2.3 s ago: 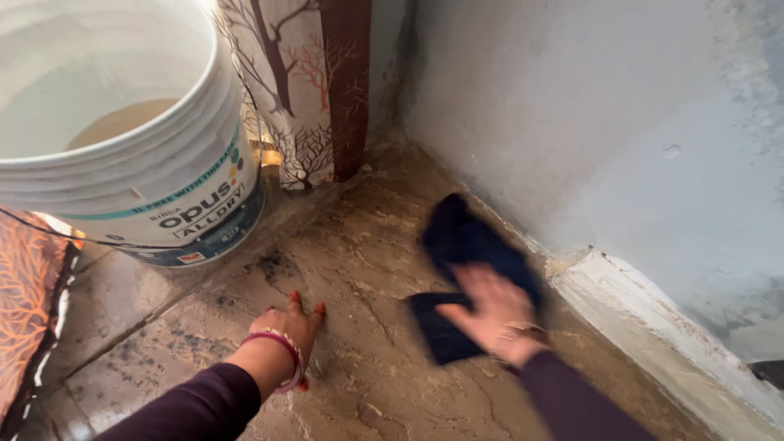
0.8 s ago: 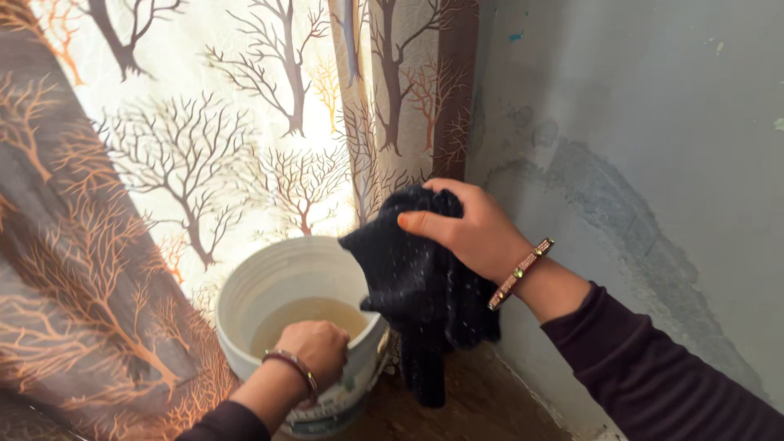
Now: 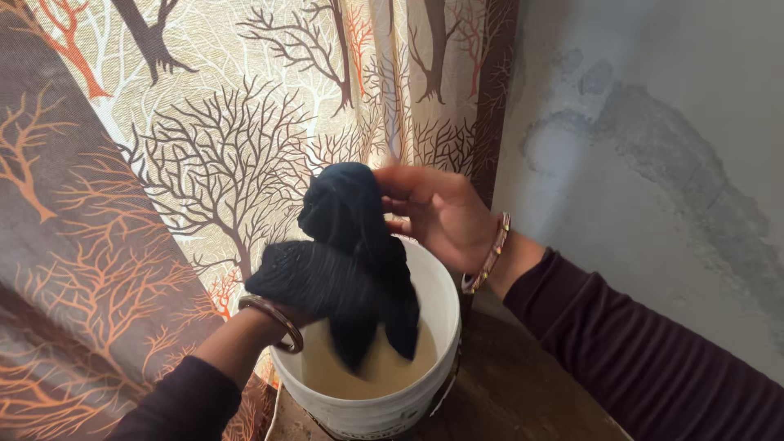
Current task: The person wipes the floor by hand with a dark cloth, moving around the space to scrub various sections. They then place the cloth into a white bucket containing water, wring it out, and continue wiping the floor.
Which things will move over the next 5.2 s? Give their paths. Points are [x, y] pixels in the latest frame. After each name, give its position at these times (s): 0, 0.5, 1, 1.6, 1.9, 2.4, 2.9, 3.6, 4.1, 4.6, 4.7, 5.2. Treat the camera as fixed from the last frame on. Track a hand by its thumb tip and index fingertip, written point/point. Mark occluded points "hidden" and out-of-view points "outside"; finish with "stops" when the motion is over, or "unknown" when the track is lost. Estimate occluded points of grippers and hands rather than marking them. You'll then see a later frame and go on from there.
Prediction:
dark navy cloth: [345, 263] [349, 334] [419, 314] [387, 303] [366, 275] [393, 290] [395, 280] [398, 258] [359, 256] [395, 223] [396, 221] [370, 221]
left hand: [361, 300]/[362, 259] [301, 262]/[276, 219] [362, 292]/[340, 237] [388, 289]/[397, 248] [351, 254]/[352, 240] [368, 310]/[374, 302] [380, 344]/[378, 347] [421, 277]/[399, 233] [354, 242]/[333, 214] [403, 270]/[351, 182] [412, 278]/[347, 201] [381, 233]/[355, 210]
right hand: [407, 164]/[366, 180] [364, 314]/[352, 303] [395, 387]/[390, 386] [389, 255]/[380, 241] [368, 243]/[353, 219] [394, 299]/[392, 289] [387, 351]/[388, 349] [391, 197]/[393, 211] [399, 264]/[404, 206] [412, 236]/[395, 208] [416, 229]/[399, 205] [391, 312]/[393, 197]

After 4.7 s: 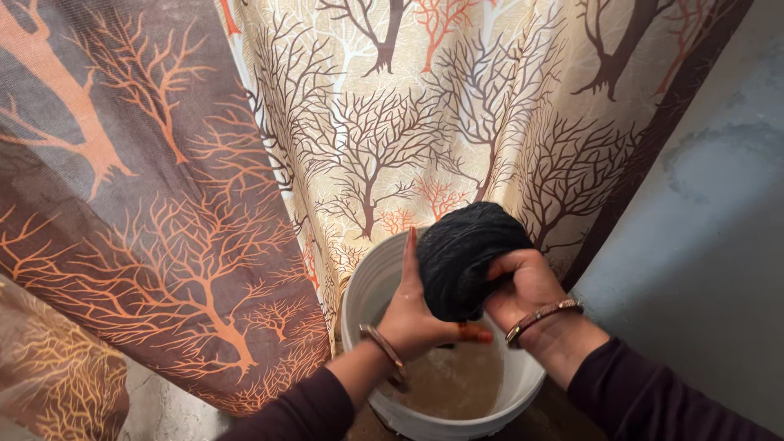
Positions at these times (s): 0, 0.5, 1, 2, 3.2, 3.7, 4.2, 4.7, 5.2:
dark navy cloth: [468, 257] [438, 252] [460, 295] [502, 325] [438, 251] [472, 219] [436, 291] [388, 312] [406, 274]
left hand: [483, 334]/[414, 224] [447, 268]/[421, 236] [468, 283]/[466, 242] [498, 340]/[496, 323] [428, 213]/[415, 210] [486, 217]/[457, 218] [513, 347]/[509, 347] [492, 310]/[499, 297] [484, 317]/[490, 305]
right hand: [489, 269]/[469, 235] [444, 360]/[475, 234] [459, 334]/[442, 291] [423, 295]/[423, 298] [468, 230]/[421, 250] [505, 194]/[479, 208] [423, 315]/[428, 309] [402, 334]/[393, 308] [396, 295]/[403, 280]

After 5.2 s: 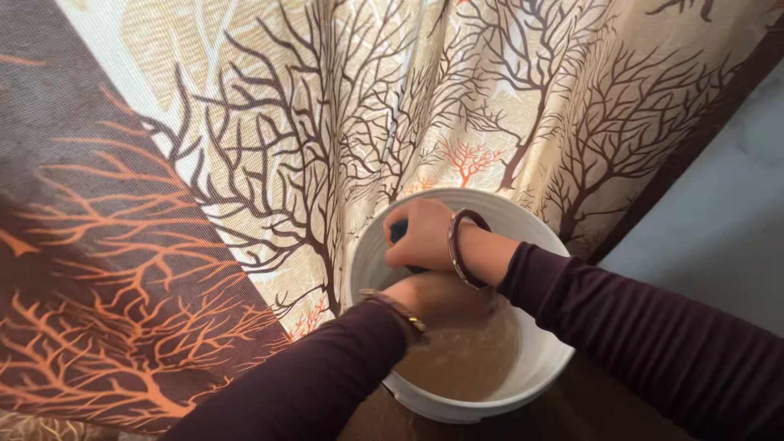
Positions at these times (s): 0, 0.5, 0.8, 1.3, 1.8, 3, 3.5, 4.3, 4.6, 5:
dark navy cloth: [404, 243] [516, 247] outside outside outside outside outside outside outside outside
left hand: [485, 291]/[492, 278] [553, 341]/[557, 335] outside outside outside outside outside outside outside outside
right hand: [394, 265]/[400, 249] [493, 213]/[494, 216] outside outside outside outside outside outside outside outside

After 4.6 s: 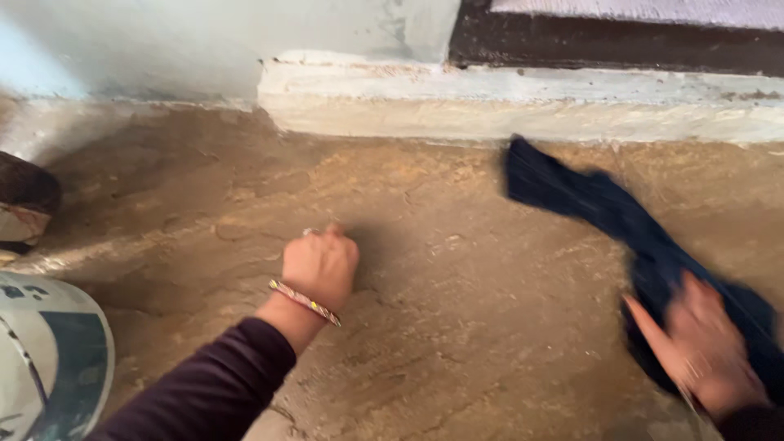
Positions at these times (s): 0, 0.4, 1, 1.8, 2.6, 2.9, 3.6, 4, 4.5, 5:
dark navy cloth: [655, 269] [456, 315] [624, 232] [773, 367] outside outside outside [768, 302] outside outside
left hand: [336, 261]/[335, 261] [328, 258]/[329, 254] [402, 266]/[410, 203] [488, 267]/[482, 255] [595, 370]/[596, 317] [590, 358]/[597, 313] [586, 370]/[588, 333] [593, 368]/[595, 341] [575, 356]/[565, 341] [720, 371]/[708, 346]
right hand: [610, 307]/[662, 274] [376, 400]/[383, 354] [585, 245]/[627, 217] [730, 393]/[771, 362] outside outside/[652, 428] outside [705, 353]/[715, 288] outside outside

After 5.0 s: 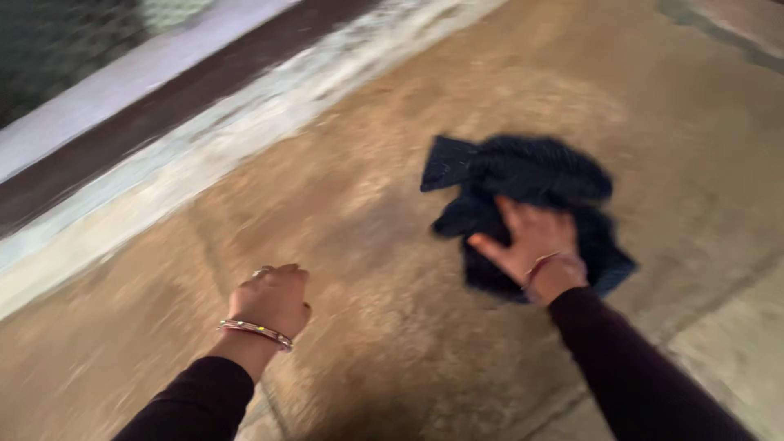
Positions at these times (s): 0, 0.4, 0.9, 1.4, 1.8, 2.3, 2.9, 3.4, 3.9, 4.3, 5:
dark navy cloth: [529, 211] [604, 269] [733, 314] [621, 378] outside [472, 222] [427, 69] [547, 20] [542, 64] [386, 68] [577, 166]
left hand: [304, 307]/[298, 288] [380, 216]/[377, 201] [478, 161]/[489, 150] [495, 176]/[508, 156] [501, 241]/[505, 215] [409, 132]/[431, 113] [409, 6]/outside [398, 18]/outside [361, 13]/outside [365, 18]/outside [379, 85]/[383, 44]
right hand: [476, 243]/[507, 200] [484, 313]/[543, 281] [690, 339]/[779, 313] [497, 418]/[570, 353] outside [441, 265]/[478, 225] [359, 142]/[371, 86] [492, 47]/[527, 45] [432, 116]/[474, 101] [346, 95]/[365, 77] [538, 242]/[501, 176]

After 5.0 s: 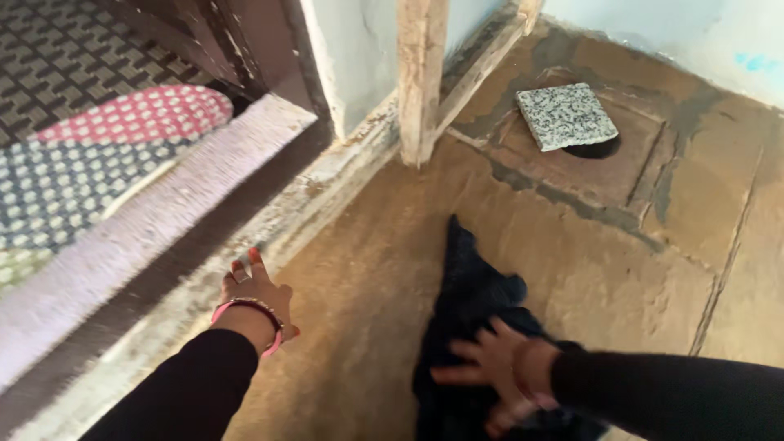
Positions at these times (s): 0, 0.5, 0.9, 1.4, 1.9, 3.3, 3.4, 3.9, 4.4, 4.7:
dark navy cloth: [490, 337] [642, 266] [561, 247] [755, 255] [624, 215] [332, 258] [309, 339] [376, 286] outside outside
left hand: [296, 341]/[282, 293] [464, 297]/[445, 244] [529, 237]/[472, 201] [522, 240]/[489, 171] [452, 235]/[441, 182] [277, 342]/[234, 308] [252, 377]/[203, 348] outside outside outside
right hand: [499, 424]/[436, 366] [646, 298]/[679, 256] [513, 267]/[515, 213] [746, 257]/outside [591, 212]/[617, 173] [297, 350]/[314, 303] [283, 440]/[277, 396] [385, 278]/[343, 266] outside outside

